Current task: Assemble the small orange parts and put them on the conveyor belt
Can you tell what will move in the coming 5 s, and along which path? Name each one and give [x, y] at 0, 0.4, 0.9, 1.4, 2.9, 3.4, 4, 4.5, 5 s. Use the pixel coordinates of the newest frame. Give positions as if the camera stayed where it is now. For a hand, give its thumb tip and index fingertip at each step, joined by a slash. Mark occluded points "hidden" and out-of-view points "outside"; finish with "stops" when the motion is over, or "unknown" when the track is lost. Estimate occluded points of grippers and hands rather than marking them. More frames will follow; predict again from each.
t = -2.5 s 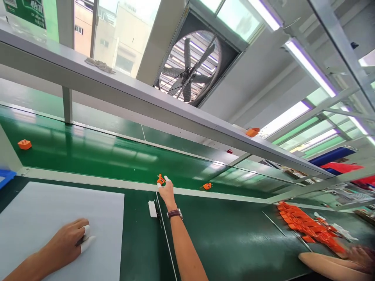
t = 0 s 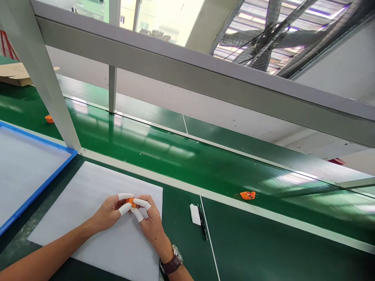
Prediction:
small orange plastic part: [131, 203] [135, 200] [142, 199] [134, 209] [63, 129] stops
small orange plastic part: [248, 195] [248, 195] [248, 195] [248, 195] [248, 195] [248, 195] [195, 178] [145, 218] [121, 217]
left hand: [131, 205]/[137, 196] [131, 206]/[136, 197] [132, 207]/[138, 198] [132, 203]/[136, 197] [134, 166]/[133, 157] [132, 221]/[134, 224] [131, 222]/[134, 227] [136, 209]/[141, 199] [132, 208]/[131, 195]
right hand: [135, 209]/[133, 202] [136, 206]/[134, 194] [137, 209]/[136, 193] [140, 205]/[137, 193] [144, 204]/[139, 203] [140, 206]/[138, 205] [184, 174]/[191, 166] [146, 208]/[141, 189] [137, 211]/[135, 199]

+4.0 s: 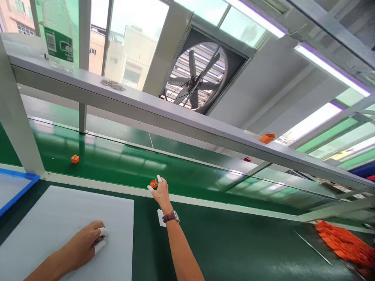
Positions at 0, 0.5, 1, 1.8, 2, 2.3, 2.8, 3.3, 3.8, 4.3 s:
small orange plastic part: [154, 184] [109, 215] [92, 217] [98, 222] [98, 222] [100, 222] [105, 219] [108, 219] [107, 221] [102, 219]
left hand: [102, 241]/[105, 246] [106, 224]/[112, 214] [102, 223]/[101, 211] [103, 231]/[108, 217] [101, 230]/[107, 216] [105, 232]/[110, 218] [104, 225]/[108, 216] [104, 226]/[110, 217] [105, 225]/[110, 217] [100, 218]/[105, 211]
right hand: [150, 184]/[155, 176] [117, 221]/[111, 202] [108, 225]/[105, 214] [108, 227]/[108, 215] [105, 230]/[105, 221] [105, 227]/[105, 220] [110, 223]/[109, 217] [109, 223]/[107, 212] [109, 227]/[108, 211] [113, 220]/[108, 212]

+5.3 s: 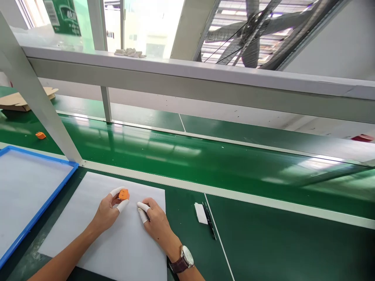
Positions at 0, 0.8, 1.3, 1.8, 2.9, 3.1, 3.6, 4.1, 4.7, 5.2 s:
small orange plastic part: [124, 194] [125, 152] [44, 139] stops
left hand: [127, 200]/[126, 189] [126, 149]/[124, 146] [139, 190]/[142, 188] [139, 187]/[140, 189] [141, 183]/[143, 185] [140, 184]/[143, 185] [140, 188]/[142, 188] [140, 188]/[142, 188] [137, 186]/[139, 183] [141, 196]/[143, 193]
right hand: [143, 209]/[137, 205] [144, 209]/[139, 208] [144, 209]/[139, 207] [148, 197]/[141, 194] [150, 196]/[144, 193] [149, 198]/[144, 196] [148, 199]/[144, 198] [149, 198]/[145, 198] [148, 195]/[146, 195] unknown

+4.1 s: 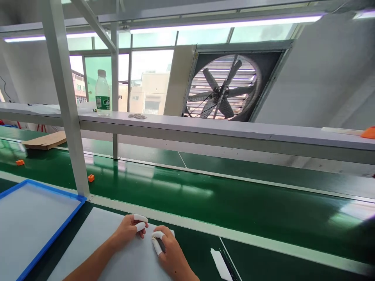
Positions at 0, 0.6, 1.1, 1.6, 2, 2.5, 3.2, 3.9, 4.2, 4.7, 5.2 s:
left hand: [147, 225]/[149, 226] [144, 222]/[146, 220] [149, 235]/[151, 232] [157, 264]/[162, 255] [150, 264]/[155, 260] [150, 242]/[152, 244] [147, 237]/[149, 240] [148, 233]/[149, 238] stops

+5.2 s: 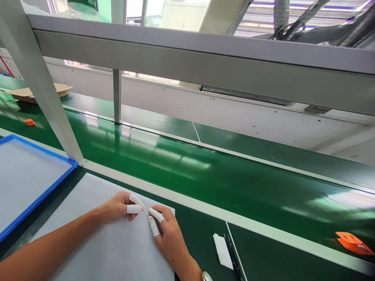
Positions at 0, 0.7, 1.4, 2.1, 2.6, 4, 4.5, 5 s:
small orange plastic part: [354, 244] [354, 244] [354, 244] [354, 244] [354, 244] [354, 244] [240, 210] hidden
left hand: [143, 210]/[142, 213] [137, 214]/[144, 213] [145, 214]/[149, 214] [145, 214]/[150, 213] [145, 215]/[150, 215] [147, 212]/[147, 211] [145, 214]/[148, 212] [152, 234]/[158, 234]
right hand: [154, 217]/[149, 210] [156, 219]/[150, 214] [156, 218]/[150, 214] [157, 220]/[150, 214] [158, 220]/[150, 214] [200, 205]/[200, 192] [217, 198]/[221, 188] [147, 222]/[155, 200]

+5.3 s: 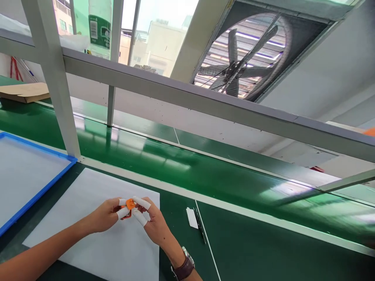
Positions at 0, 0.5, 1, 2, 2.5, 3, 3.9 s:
small orange plastic part: [130, 205] [119, 190] [119, 185] [127, 186] [133, 187] [143, 189] [166, 195]
left hand: [131, 210]/[132, 217] [127, 216]/[131, 209] [128, 213]/[132, 206] [128, 217]/[134, 205] [127, 210]/[132, 204] [129, 215]/[131, 201] [135, 216]/[142, 203]
right hand: [135, 212]/[132, 197] [133, 217]/[131, 209] [136, 215]/[134, 207] [130, 215]/[128, 206] [142, 210]/[138, 202] stops

